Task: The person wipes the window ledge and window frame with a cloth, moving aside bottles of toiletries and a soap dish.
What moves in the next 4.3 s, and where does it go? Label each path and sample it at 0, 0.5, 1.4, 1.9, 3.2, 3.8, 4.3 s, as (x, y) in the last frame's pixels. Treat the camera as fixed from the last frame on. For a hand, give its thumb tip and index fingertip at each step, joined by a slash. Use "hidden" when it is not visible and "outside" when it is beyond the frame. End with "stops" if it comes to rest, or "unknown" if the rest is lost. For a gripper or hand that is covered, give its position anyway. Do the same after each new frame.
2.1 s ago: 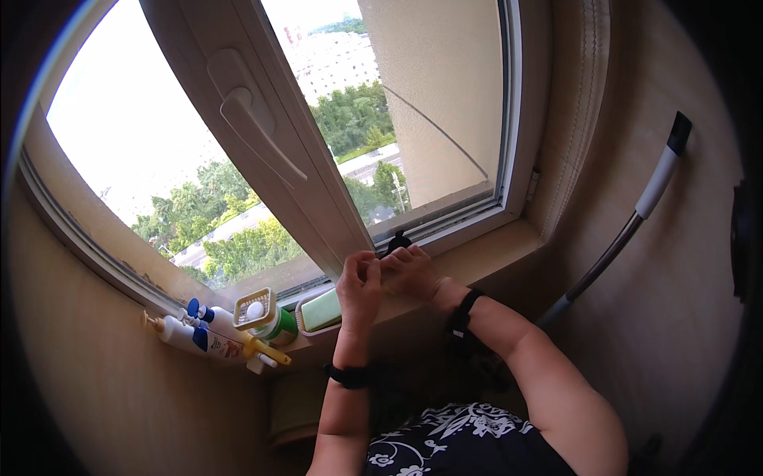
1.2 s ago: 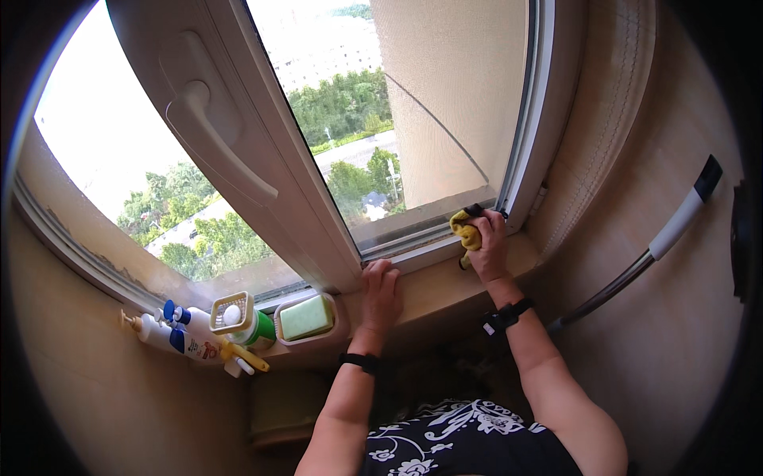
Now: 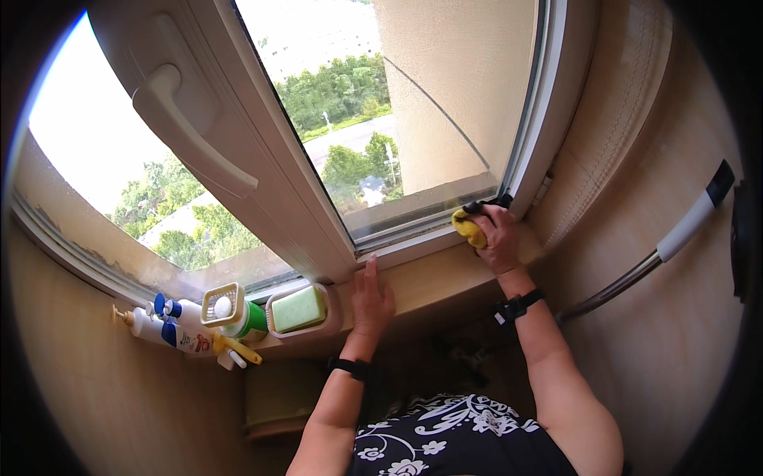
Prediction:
yellow cloth with black trim: (473, 223) (375, 253) (403, 95) (360, 61) outside hidden hidden
left hand: (384, 282)/(374, 251) (384, 281)/(361, 253) (343, 174)/(348, 150) (328, 179)/(342, 160) (332, 147)/(349, 127) (327, 91)/(345, 59) (311, 19)/outside
right hand: (480, 223)/(479, 207) (387, 251)/(378, 238) (394, 118)/(396, 90) (349, 72)/(342, 36) outside unknown

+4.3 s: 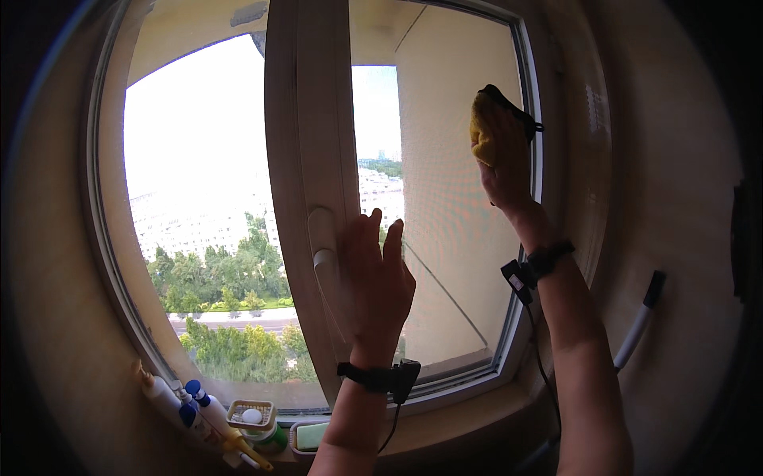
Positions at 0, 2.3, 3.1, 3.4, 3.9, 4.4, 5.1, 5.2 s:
yellow cloth with black trim: (497, 123) (504, 227) (482, 183) (456, 190) (440, 364) (413, 181) (409, 380) (415, 400)
left hand: (393, 248)/(402, 220) (461, 248)/(473, 215) (442, 354)/(448, 321) (427, 362)/(428, 331) (420, 398)/(423, 376) (409, 385)/(412, 362) (395, 418)/(400, 401) (389, 420)/(393, 403)
right hand: (475, 132)/(482, 97) (485, 240)/(497, 211) (462, 201)/(471, 171) (430, 209)/(438, 175) (434, 378)/(425, 365) (389, 206)/(397, 171) (412, 396)/(406, 382) (425, 392)/(422, 376)

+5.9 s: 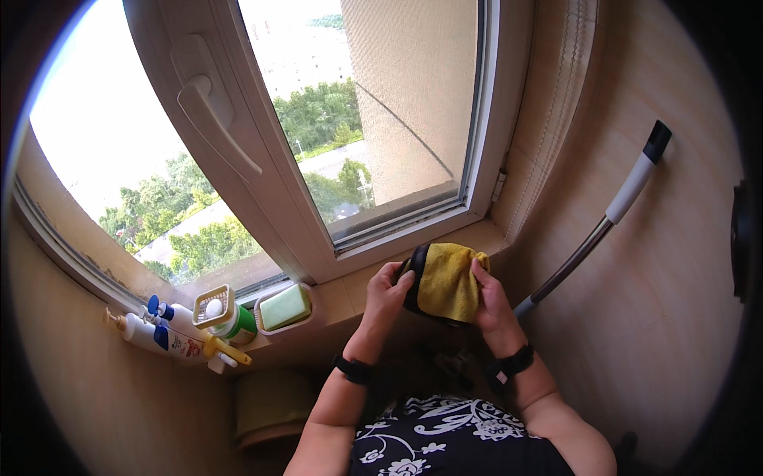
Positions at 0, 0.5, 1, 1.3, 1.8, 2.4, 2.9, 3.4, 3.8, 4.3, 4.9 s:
yellow cloth with black trim: (446, 282) (456, 262) (438, 278) (480, 128) (452, 98) (440, 33) (409, 135) outside (493, 165) (502, 56) (474, 214)
left hand: (414, 266)/(413, 263) (462, 283)/(454, 259) (428, 264)/(433, 243) (392, 225)/(384, 200) (413, 207)/(407, 186) (411, 185)/(403, 158) (413, 196)/(404, 171) (478, 145)/(477, 110) (493, 171)/(491, 147) (474, 179)/(471, 158) (457, 226)/(455, 207)
right hand: (475, 254)/(450, 255) (484, 251)/(450, 249) (454, 270)/(433, 273) (490, 125)/(492, 108) (451, 120)/(445, 97) (443, 54)/(435, 27) (417, 151)/(403, 130) outside (479, 184)/(489, 159) (507, 47)/(530, 17) (475, 220)/(482, 202)

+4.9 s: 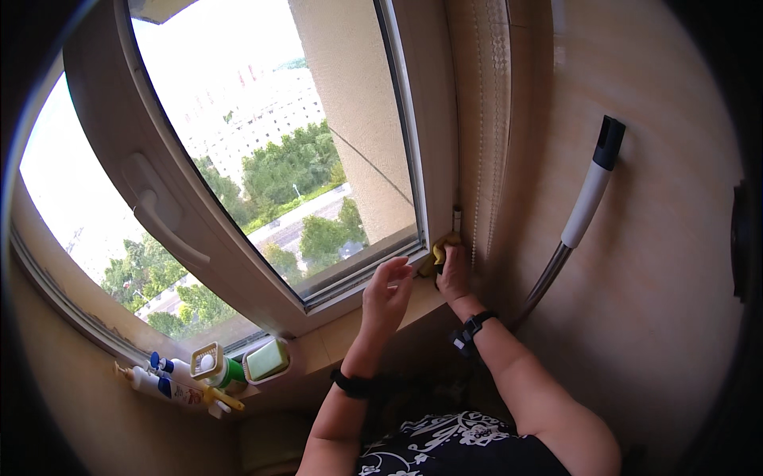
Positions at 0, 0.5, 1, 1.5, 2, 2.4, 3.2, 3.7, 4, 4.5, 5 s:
yellow cloth with black trim: (440, 253) (437, 241) (375, 288) (401, 291) (356, 334) (376, 331) (320, 301) (337, 294) (355, 269) (330, 278) (311, 262)
left hand: (409, 275)/(405, 257) (390, 293)/(387, 277) (370, 299)/(366, 283) (332, 321)/(328, 308) (314, 329)/(309, 317) (358, 320)/(354, 312) (322, 322)/(321, 317) (317, 329)/(316, 324) (315, 312)/(308, 302) (282, 288)/(291, 288) (286, 287)/(295, 287)
right hand: (442, 259)/(445, 240) (439, 240)/(446, 232) (374, 301)/(373, 294) (407, 295)/(401, 284) (359, 320)/(349, 312) (376, 321)/(366, 315) (327, 304)/(318, 299) (336, 297)/(330, 291) (373, 259)/(367, 252) (333, 278)/(329, 273) (317, 285)/(307, 281)

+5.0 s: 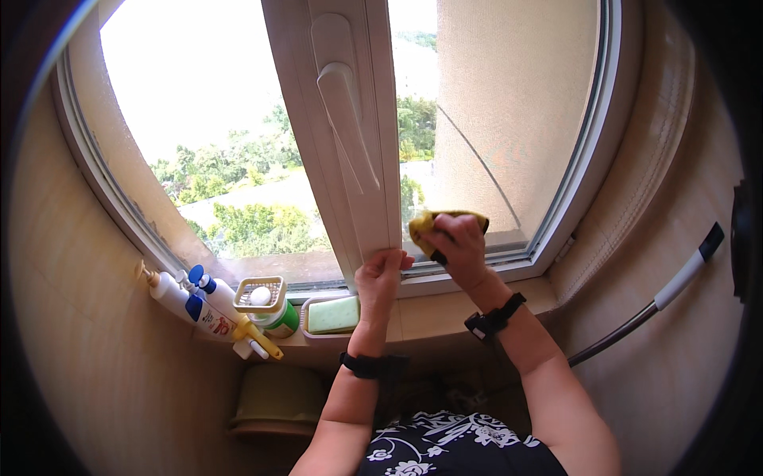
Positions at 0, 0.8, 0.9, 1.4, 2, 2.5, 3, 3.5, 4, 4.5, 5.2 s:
yellow cloth with black trim: (434, 231) (440, 255) (455, 235) (455, 210) (430, 166) (496, 113) (495, 187) (515, 216) (570, 38) (537, 191) (482, 167)
left hand: (397, 246)/(404, 250) (405, 223)/(410, 231) (409, 227)/(418, 248) (384, 220)/(418, 249) (388, 222)/(417, 252) (416, 222)/(429, 233) (457, 224)/(453, 212) (491, 235)/(489, 221) (521, 211)/(520, 193) (539, 204)/(537, 187) (491, 192)/(494, 187)
right hand: (429, 256)/(423, 249) (440, 264)/(438, 260) (460, 229)/(456, 220) (444, 240)/(441, 236) (412, 193)/(411, 179) (494, 119)/(498, 99) (500, 173)/(503, 158) (506, 224)/(508, 216) (566, 68)/(569, 45) (542, 188)/(548, 164) (470, 212)/(471, 195)

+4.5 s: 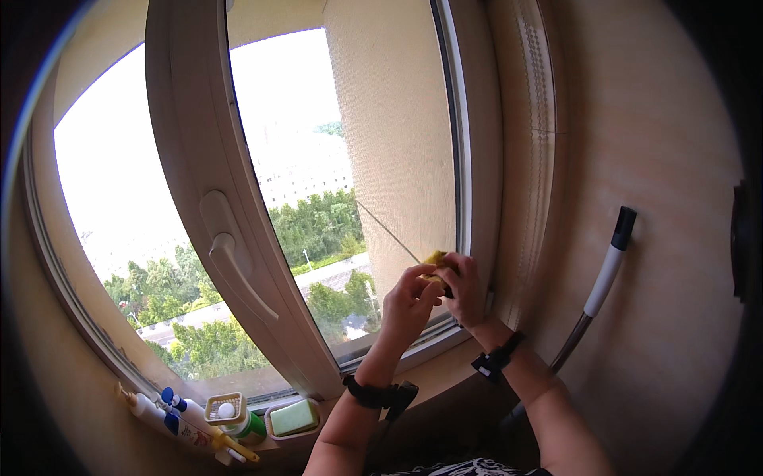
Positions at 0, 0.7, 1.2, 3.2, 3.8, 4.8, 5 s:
yellow cloth with black trim: (438, 267) (380, 264) (350, 113) (327, 285) (417, 228) (372, 363) (430, 340)
left hand: (436, 280)/(432, 266) (386, 287)/(388, 282) (367, 310)/(371, 304) (328, 356)/(332, 351) (340, 359)/(343, 354) unknown
right hand: (444, 261)/(438, 240) (382, 305)/(376, 292) (357, 121)/(338, 103) (326, 298)/(317, 288) (412, 248)/(405, 232) (379, 371)/(370, 368) (435, 347)/(427, 341)

